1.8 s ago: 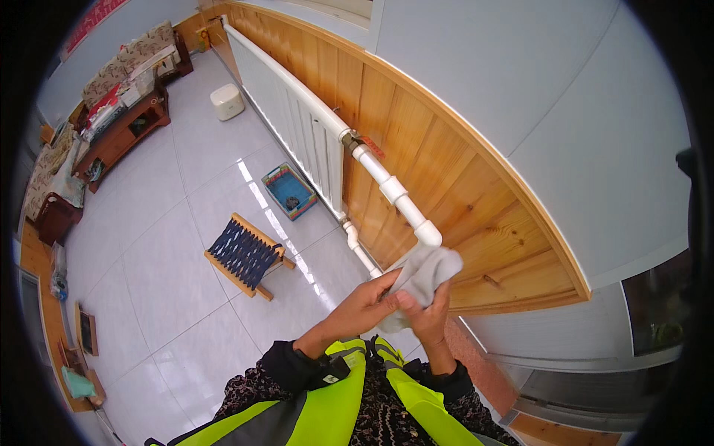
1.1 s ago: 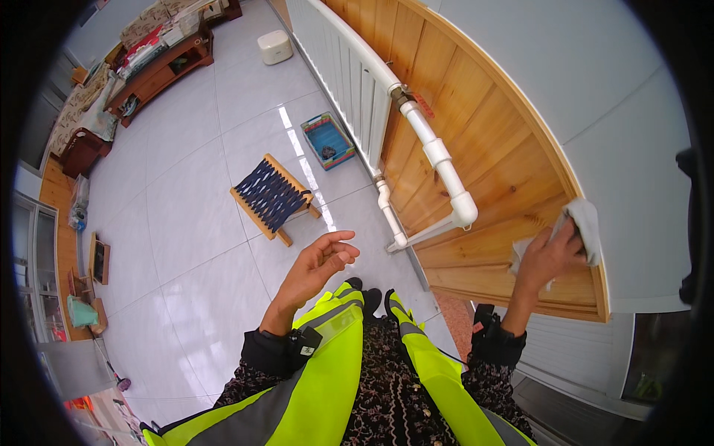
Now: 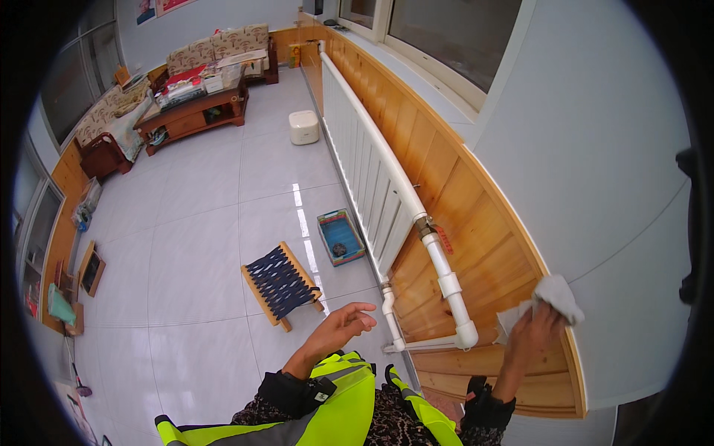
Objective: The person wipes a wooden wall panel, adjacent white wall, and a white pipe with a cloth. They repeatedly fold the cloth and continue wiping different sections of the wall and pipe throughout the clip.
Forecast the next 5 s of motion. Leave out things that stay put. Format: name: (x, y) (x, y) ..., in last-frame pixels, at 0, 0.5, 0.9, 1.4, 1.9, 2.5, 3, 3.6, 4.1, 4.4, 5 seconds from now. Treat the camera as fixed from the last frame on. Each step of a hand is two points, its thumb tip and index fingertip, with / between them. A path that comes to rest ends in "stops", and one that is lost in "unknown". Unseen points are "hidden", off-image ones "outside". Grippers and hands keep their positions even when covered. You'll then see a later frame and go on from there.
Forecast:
light gray cleaning cloth: (551, 300) (546, 296) (543, 292) (526, 275) (506, 256) (565, 312) (582, 269) (596, 264) (609, 191) (634, 198) (611, 150)
left hand: (367, 321)/(374, 309) (354, 307)/(361, 295) (343, 309)/(349, 299) (331, 317)/(336, 304) (333, 320)/(339, 310) (350, 320)/(355, 310) (360, 317)/(365, 307) (360, 307)/(365, 299) (357, 287)/(364, 278) (351, 277)/(358, 270) (350, 283)/(356, 276)
right hand: (533, 314)/(545, 297) (530, 309)/(542, 291) (528, 304)/(540, 284) (517, 290)/(520, 271) (500, 275)/(501, 257) (552, 324)/(566, 307) (574, 286)/(579, 267) (590, 284)/(601, 261) (591, 223)/(599, 192) (636, 213)/(647, 185) (598, 178)/(608, 141)

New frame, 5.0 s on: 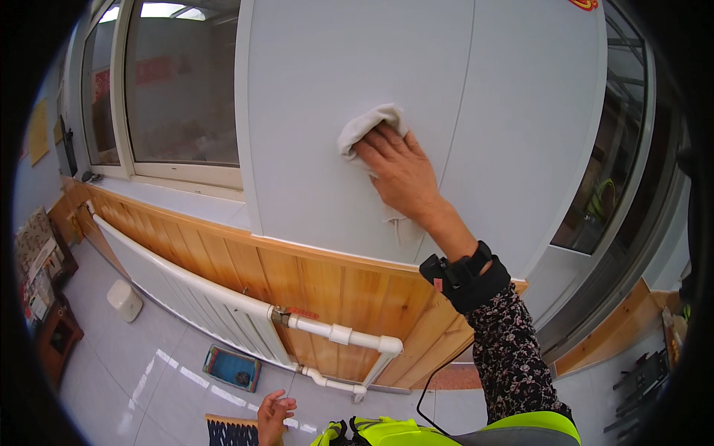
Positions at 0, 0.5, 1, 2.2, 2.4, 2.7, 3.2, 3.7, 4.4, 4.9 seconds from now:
light gray cleaning cloth: (374, 136) (551, 117) (333, 52) outside outside (506, 22) (547, 53) outside (293, 114) (489, 131)
left hand: (283, 402)/(280, 392) (275, 398)/(272, 388) (260, 420)/(256, 410) (262, 407)/(261, 394) (259, 405)/(259, 394) (261, 383)/(261, 372) (273, 377)/(274, 367) (261, 425)/(259, 412) (250, 423)/(248, 413) (309, 339)/(308, 329)
right hand: (376, 165)/(366, 132) (542, 81)/(559, 69) (315, 77)/(307, 58) outside outside (493, 33)/(492, 16) (532, 40)/(538, 29) outside (293, 136)/(270, 135) (479, 154)/(472, 137)

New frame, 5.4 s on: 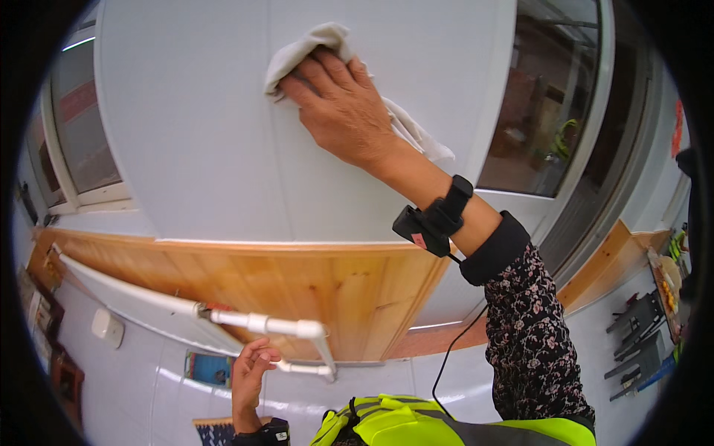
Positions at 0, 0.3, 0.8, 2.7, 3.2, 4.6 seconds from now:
light gray cleaning cloth: (318, 65) (227, 135) (279, 184) (318, 313) (311, 322) (302, 348)
left hand: (267, 355)/(266, 341) (223, 389)/(219, 373) (189, 383)/(186, 364) (230, 296)/(249, 287) (313, 342)/(301, 305) (272, 366)/(271, 327)
right hand: (308, 101)/(286, 81) (205, 161)/(191, 153) (265, 202)/(247, 200) (355, 253)/(327, 262) (335, 380)/(303, 362) (338, 302)/(322, 311)

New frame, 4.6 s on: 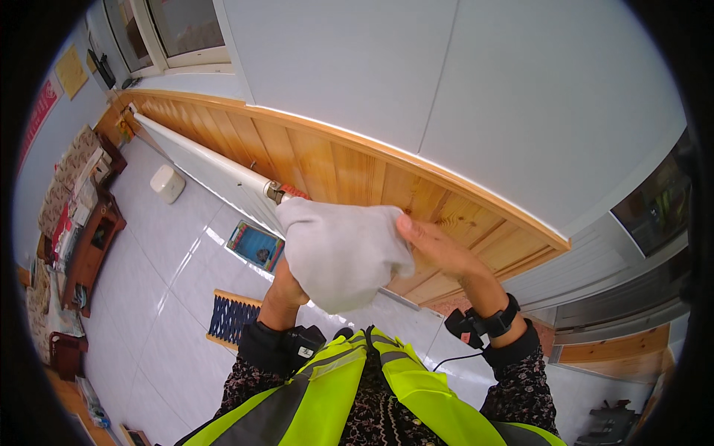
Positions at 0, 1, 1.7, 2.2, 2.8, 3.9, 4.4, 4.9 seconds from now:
light gray cleaning cloth: (343, 251) (391, 239) (347, 275) (380, 228) (252, 126) (326, 35) (243, 46) (401, 75)
left hand: (307, 254)/(325, 219) (355, 268)/(343, 220) (338, 253)/(351, 230) (357, 234)/(376, 232) (230, 105)/(239, 99) (376, 74)/(369, 23) (279, 28)/(244, 31) (448, 130)/(451, 71)
right hand: (397, 223)/(380, 226) (410, 221)/(400, 210) (388, 263)/(385, 222) (370, 273)/(372, 246) (557, 197)/(573, 172) (551, 199)/(560, 177) stops

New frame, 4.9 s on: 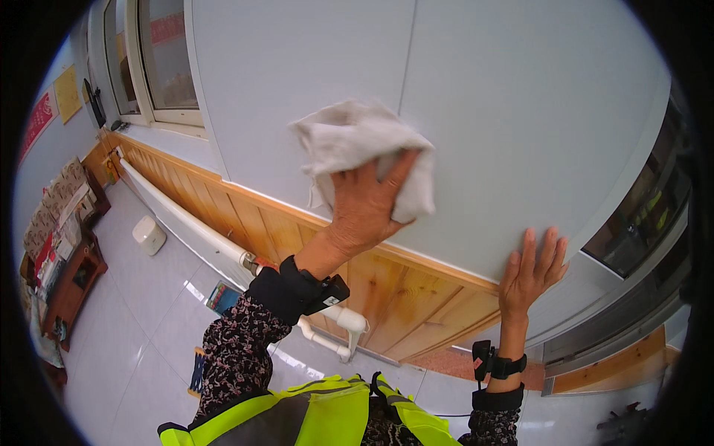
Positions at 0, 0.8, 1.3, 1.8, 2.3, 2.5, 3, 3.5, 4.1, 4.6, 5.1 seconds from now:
light gray cleaning cloth: (364, 151) (269, 143) (406, 211) (292, 180) (254, 199) (294, 206) (379, 186) (229, 94) (320, 31) (477, 134) (462, 212)
left hand: (411, 201)/(411, 145) (321, 144)/(268, 120) (425, 244)/(462, 220) (330, 197)/(302, 163) (280, 190)/(252, 181) (336, 206)/(293, 188) (388, 225)/(421, 190) (270, 97)/(235, 74) (388, 50)/outside (499, 196)/(542, 149) (467, 243)/(498, 226)
right hand: (516, 252)/(525, 231) (513, 254)/(523, 231) (514, 253)/(522, 232) (498, 265)/(514, 241) (496, 268)/(511, 247) (497, 269)/(512, 247) (497, 270)/(507, 249) (494, 271)/(503, 251) (492, 271)/(498, 250) (491, 270)/(497, 249) (492, 273)/(493, 254)

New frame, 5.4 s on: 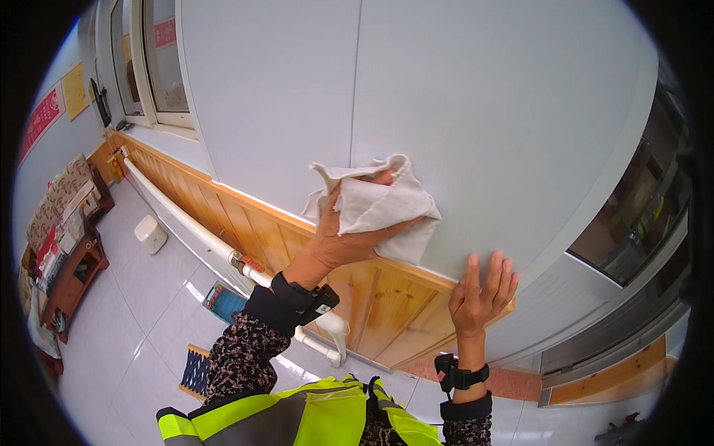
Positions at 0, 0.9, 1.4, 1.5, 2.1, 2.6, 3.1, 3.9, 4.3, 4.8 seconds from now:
light gray cleaning cloth: (377, 206) (248, 230) (299, 251) (295, 251) (258, 235) (236, 224) (273, 237) (268, 241) (231, 223) (269, 244)
left hand: (386, 236)/(417, 214) (253, 214)/(239, 209) (326, 249)/(290, 242) (326, 248)/(289, 244) (270, 226)/(250, 222) (235, 206)/(231, 207) (294, 227)/(263, 227) (268, 230)/(264, 223) (223, 203)/(225, 202) (274, 230)/(265, 228)
right hand: (474, 279)/(472, 256) (476, 280)/(477, 257) (476, 283)/(482, 260) (477, 284)/(482, 261) (482, 288)/(486, 265) (476, 285)/(481, 267) (478, 282)/(480, 262) stops

